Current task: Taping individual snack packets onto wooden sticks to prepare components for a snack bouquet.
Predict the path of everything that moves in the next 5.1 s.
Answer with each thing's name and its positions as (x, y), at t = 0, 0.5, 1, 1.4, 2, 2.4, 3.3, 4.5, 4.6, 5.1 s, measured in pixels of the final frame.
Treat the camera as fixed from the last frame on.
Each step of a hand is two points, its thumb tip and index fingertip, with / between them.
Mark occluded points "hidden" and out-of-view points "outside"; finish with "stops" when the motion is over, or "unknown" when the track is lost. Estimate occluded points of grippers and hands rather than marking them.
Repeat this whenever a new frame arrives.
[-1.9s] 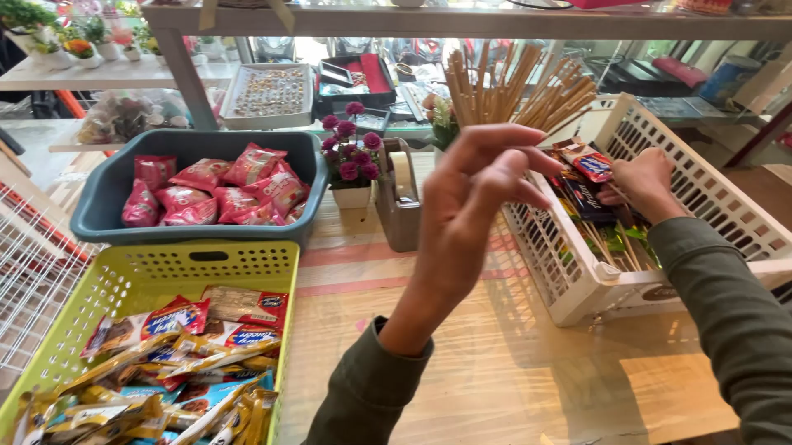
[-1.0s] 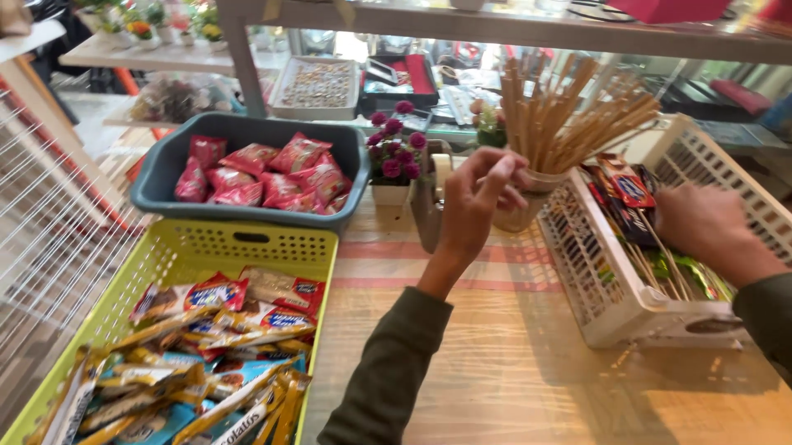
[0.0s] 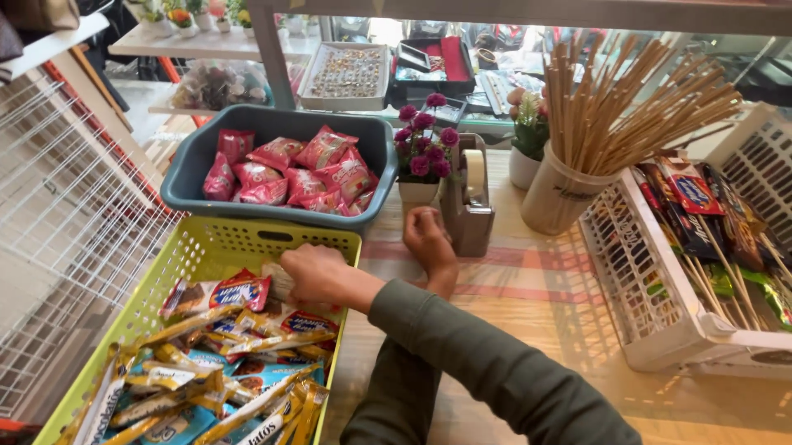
red and white snack packet: (285, 283) (474, 192) (431, 224) (433, 230) (434, 228) (433, 227) (448, 280) (449, 344) stops
wooden stick: hidden hidden hidden hidden (676, 110) (719, 134) (662, 254) (575, 320) (577, 317) (548, 315)
left hand: (423, 207)/(436, 216) (395, 205)/(431, 194) (422, 209)/(420, 184) (422, 215)/(426, 196) (424, 213)/(429, 196) (421, 214)/(427, 198) (450, 251)/(436, 242) (483, 241)/(467, 202) (481, 239)/(466, 206) (483, 232)/(471, 209)
right hand: (293, 298)/(299, 280) (486, 176)/(485, 178) (543, 166)/(545, 171) (625, 105)/(642, 87) (626, 82)/(640, 87) outside outside/(781, 125) (485, 190)/(489, 208) (480, 198)/(488, 211) (487, 194)/(494, 205)

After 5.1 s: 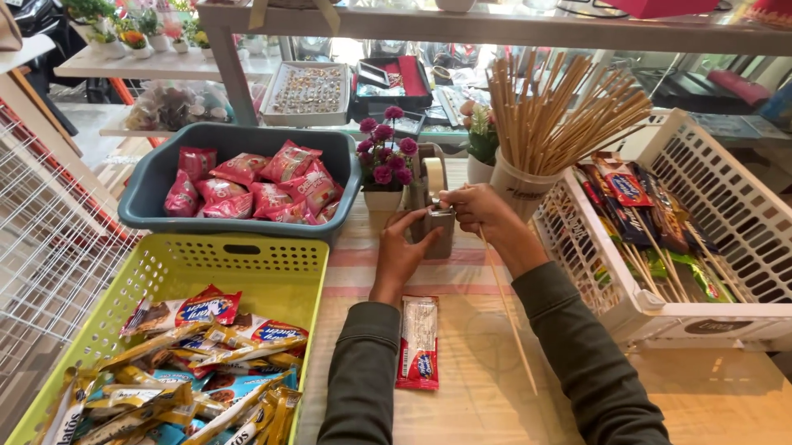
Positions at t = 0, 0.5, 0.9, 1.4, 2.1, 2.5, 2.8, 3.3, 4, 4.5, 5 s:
wooden stick: (506, 303) (522, 323) (529, 342) (538, 367) (524, 362) (520, 360) (520, 361) (524, 363) (556, 346) (596, 262) (598, 186)
piece of tape: hidden (444, 200) (452, 217) (457, 268) (445, 285) (444, 282) (444, 286) (437, 294) (487, 247) (554, 184) (586, 202)
left hand: (442, 229)/(429, 209) (440, 229)/(431, 204) (441, 229)/(430, 205) (434, 226)/(425, 208) (455, 211)/(433, 213) (454, 220)/(444, 206) (451, 224)/(443, 207) (444, 235)/(435, 195) (461, 163)/(456, 159) (537, 184)/(552, 160) (579, 198)/(582, 163)
right hand: (443, 193)/(450, 203) (455, 200)/(464, 213) (469, 228)/(479, 244) (466, 261)/(475, 275) (449, 278)/(462, 293) (449, 276)/(468, 292) (448, 280)/(468, 293) (442, 290)/(454, 305) (510, 239)/(478, 226) (598, 183)/(540, 170) (596, 192)/(574, 135)

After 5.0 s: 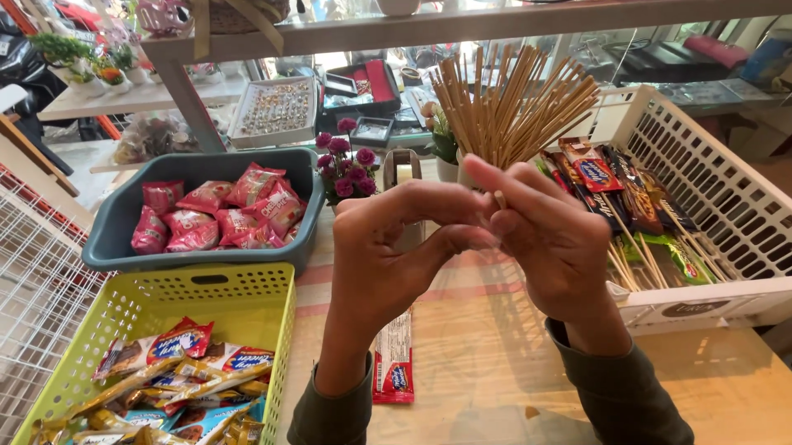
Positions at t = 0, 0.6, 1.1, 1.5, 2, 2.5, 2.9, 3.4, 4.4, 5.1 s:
wooden stick: (502, 210) (495, 224) (483, 223) (483, 222) (489, 226) (444, 204) (438, 199) (437, 220) (440, 239) (418, 237)
left hand: (480, 226)/(476, 194) (482, 226)/(465, 217) (478, 224)/(463, 216) (473, 221)/(461, 215) (473, 214)/(466, 187) (426, 190)/(418, 176) (409, 170)/(401, 147) (396, 163)/(392, 151) (372, 157)/(374, 149) (324, 152)/(330, 143)
right hand: (499, 218)/(477, 162) (520, 226)/(520, 201) (498, 232)/(504, 212) (496, 227)/(502, 214) (503, 223)/(512, 202) (441, 244)/(448, 222) (422, 235)/(430, 224) (425, 238)/(432, 228) (419, 222)/(425, 191) (419, 238)/(416, 229)

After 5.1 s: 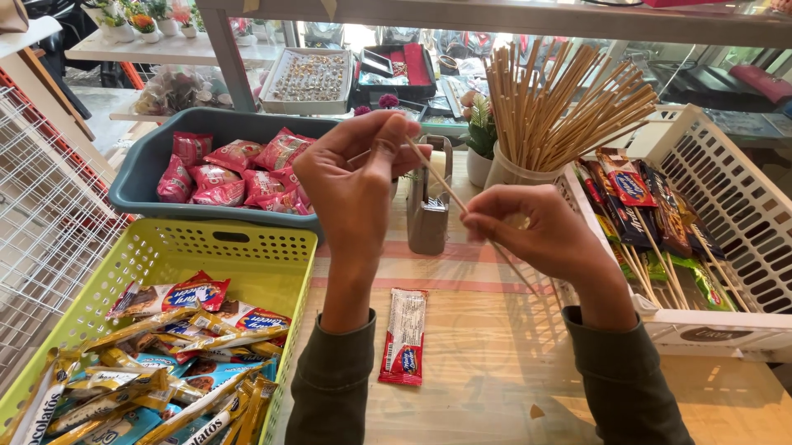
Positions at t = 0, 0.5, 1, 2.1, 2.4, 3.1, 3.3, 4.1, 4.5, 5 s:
red and white snack packet: (403, 336) (403, 336) (403, 336) (432, 213) (478, 136) (514, 139) (510, 142) (515, 145) (521, 148) (527, 145)
wooden stick: (473, 219) (460, 209) (545, 213) (539, 212) (509, 236) (495, 244) (497, 243) (508, 236) (508, 237) (512, 232)
left hand: (395, 118)/(402, 110) (335, 103)/(346, 91) (422, 201)/(389, 206) (397, 166)/(418, 177) (430, 115)/(449, 107) (448, 125)/(503, 118) (443, 127)/(501, 119) (505, 135)/(513, 131) (509, 132)/(519, 132) (512, 126)/(530, 119)
right hand: (469, 221)/(466, 211) (496, 249)/(482, 258) (552, 235)/(526, 241) (546, 244)/(516, 253) (529, 277)/(498, 282) (510, 280)/(487, 290) (512, 281)/(489, 290) (511, 277)/(491, 288) (510, 279)/(489, 289) (497, 280)/(485, 264)

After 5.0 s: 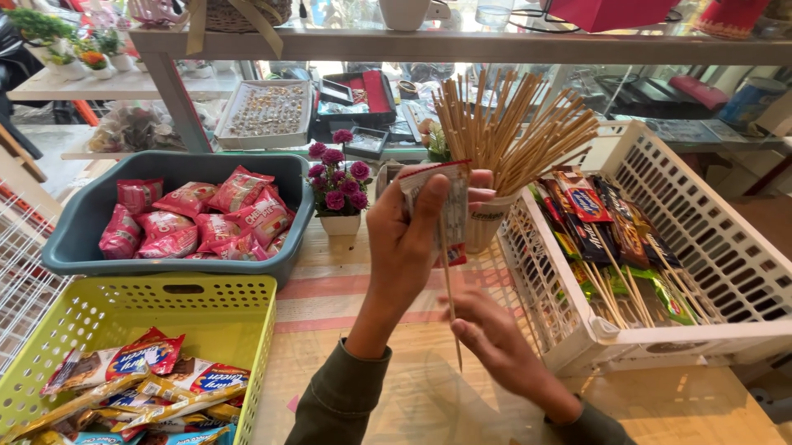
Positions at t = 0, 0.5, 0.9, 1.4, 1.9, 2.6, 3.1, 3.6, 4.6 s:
red and white snack packet: (441, 214) (440, 208) (424, 204) (423, 196) (416, 189) (419, 195) (405, 206) (374, 199) (727, 87)
wooden stick: (449, 287) (452, 279) (433, 272) (438, 265) (433, 255) (429, 253) (431, 270) (412, 247) (761, 179)
left hand: (438, 181)/(459, 169) (439, 176)/(461, 169) (420, 166)/(443, 160) (440, 185)/(439, 173) (429, 179)/(429, 163) (432, 185)/(434, 167) (409, 161)/(421, 160) (351, 146)/(367, 138) (297, 148)/(317, 118)
right hand: (452, 323)/(440, 305) (453, 256)/(440, 237) (433, 252)/(423, 236) (435, 242)/(425, 226) (424, 256)/(424, 207) (431, 260)/(421, 234) (429, 249)/(415, 247) (399, 270)/(427, 211) (737, 164)/(734, 173)

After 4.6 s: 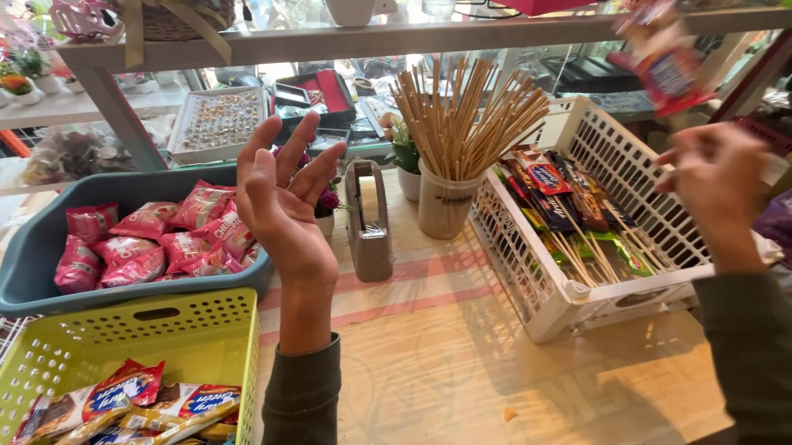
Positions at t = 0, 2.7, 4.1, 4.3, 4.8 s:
red and white snack packet: (662, 59) hidden (601, 201) stops
wooden stick: (699, 142) hidden (636, 241) stops
red, white and brown snack packet: (97, 400) (22, 399) (373, 299) (373, 318) (380, 326)
left hand: (257, 155)/(274, 122) outside (397, 291)/(378, 273) (369, 286)/(363, 278) (380, 290)/(388, 284)
right hand: (678, 131)/(675, 139) (93, 373)/(83, 351) (409, 337)/(412, 326) (448, 244)/(445, 241) (409, 148)/(424, 129)

